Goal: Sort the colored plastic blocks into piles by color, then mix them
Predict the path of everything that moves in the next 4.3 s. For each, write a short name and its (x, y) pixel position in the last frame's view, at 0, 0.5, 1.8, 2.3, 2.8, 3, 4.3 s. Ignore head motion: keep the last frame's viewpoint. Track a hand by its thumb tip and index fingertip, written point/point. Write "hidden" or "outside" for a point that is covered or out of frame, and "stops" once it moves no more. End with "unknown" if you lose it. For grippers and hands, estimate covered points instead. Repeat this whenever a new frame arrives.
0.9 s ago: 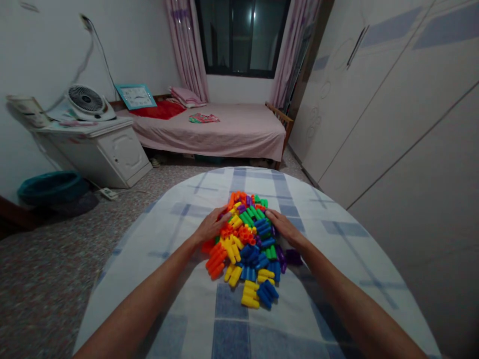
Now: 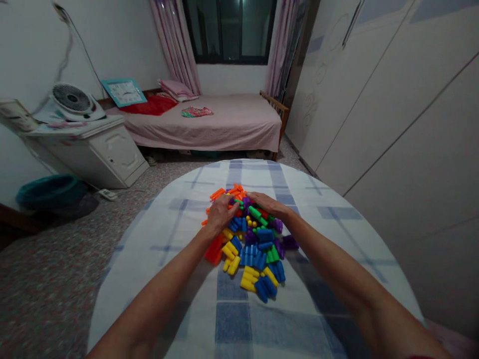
pile of colored plastic blocks: (247, 236) (241, 231) (238, 222) (242, 237) (239, 220) (235, 218) (236, 232)
left hand: (237, 202)/(237, 197) (191, 211)/(189, 204) (211, 205)/(214, 198) (226, 252)/(228, 224) (242, 255)/(242, 228) (227, 208)/(226, 196) (267, 314)/(279, 291)
right hand: (245, 194)/(243, 201) (297, 223)/(292, 217) (271, 206)/(269, 201) (273, 283)/(268, 242) (243, 252)/(238, 226) (237, 219)/(234, 203) (292, 223)/(291, 212)

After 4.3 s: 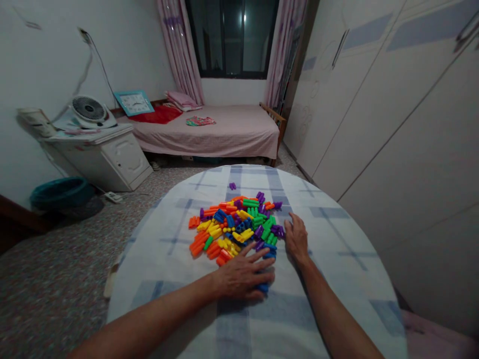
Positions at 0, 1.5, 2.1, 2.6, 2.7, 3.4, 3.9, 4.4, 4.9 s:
left hand: (262, 294)/(273, 276) (198, 212)/(203, 210) (202, 211)/(207, 208) (202, 211)/(208, 208) (202, 211)/(208, 208) (202, 210)/(207, 207) (203, 209)/(208, 207) stops
right hand: (285, 219)/(285, 210) (280, 223)/(278, 216) (270, 228)/(268, 221) unknown

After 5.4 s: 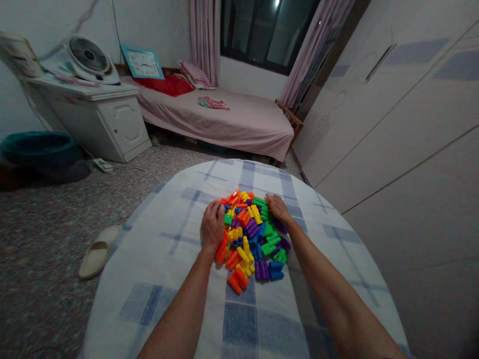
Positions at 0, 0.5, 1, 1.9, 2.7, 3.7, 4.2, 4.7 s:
left hand: (221, 207)/(223, 203) (225, 208)/(228, 202) (232, 211)/(233, 203) (229, 209)/(235, 201) (223, 206)/(227, 199) (227, 208)/(231, 201) (219, 205)/(224, 198) (204, 204)/(208, 197)
right hand: (266, 197)/(263, 201) (243, 209)/(240, 204) (282, 276)/(292, 247) unknown

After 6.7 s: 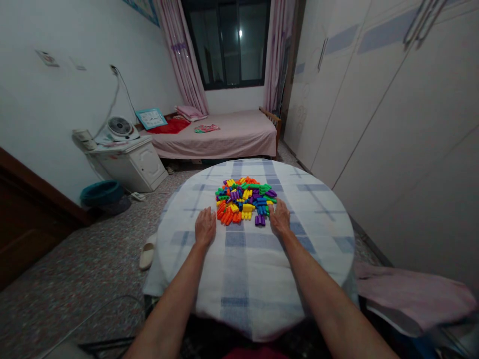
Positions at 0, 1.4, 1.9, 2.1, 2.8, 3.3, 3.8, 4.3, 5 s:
purple ridged block: (260, 220) (260, 214) (273, 214) stops
left hand: (215, 215)/(216, 211) (216, 218)/(219, 212) (215, 219)/(218, 211) (214, 216)/(219, 209) (236, 209)/(238, 205) (239, 205)/(241, 204) (252, 208)/(254, 204) (253, 210)/(255, 206) (255, 215)/(260, 212)
right hand: (272, 204)/(275, 198) (259, 228)/(255, 220) (276, 218)/(273, 209) (279, 218)/(277, 208) (277, 218)/(275, 209) (278, 218)/(275, 209) (277, 218)/(274, 210) (277, 218)/(275, 210) (281, 215)/(281, 207)

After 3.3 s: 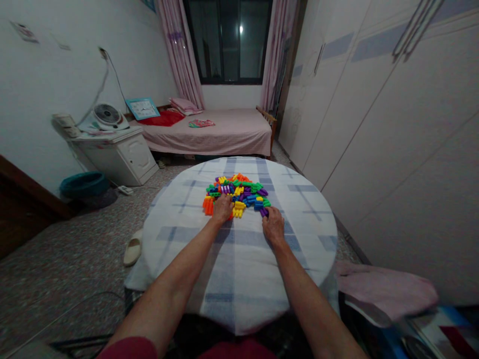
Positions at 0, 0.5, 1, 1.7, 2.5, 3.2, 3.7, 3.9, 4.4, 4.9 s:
handful of yellow blocks: (239, 208) hidden hidden (243, 206) (243, 203) (229, 189) (187, 181) (189, 194) stops
left hand: (230, 203)/(232, 202) (243, 206)/(245, 202) (243, 208)/(246, 204) (245, 213)/(250, 211) (244, 210)/(248, 207) (233, 186)/(233, 184) (191, 182)/(188, 179) (192, 195)/(190, 190) (201, 191)/(202, 187) (227, 201)/(225, 192)
right hand: (267, 217)/(265, 208) (267, 217)/(264, 209) (266, 217)/(264, 208) (270, 214)/(271, 206) (272, 200)/(271, 194) stops

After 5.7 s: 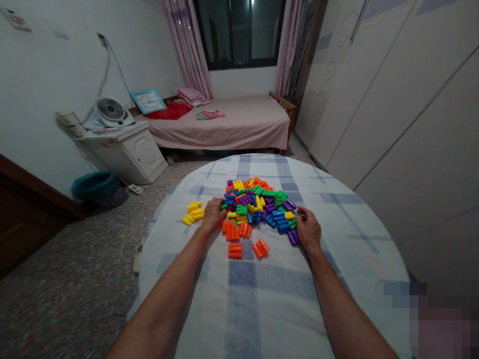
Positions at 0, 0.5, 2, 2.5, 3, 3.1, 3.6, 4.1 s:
pair of green blocks: hidden (243, 211) (204, 181) (205, 187) stops
green ridged block: (257, 189) (257, 189) (257, 189) (257, 189) (257, 189) (257, 189) (256, 188) (195, 183)
left hand: (224, 208)/(225, 203) (242, 214)/(245, 204) (214, 189)/(213, 182) (247, 196)/(252, 191) (242, 182)/(246, 184) (249, 182)/(249, 184) (258, 191)/(253, 189) (197, 183)/(195, 182)

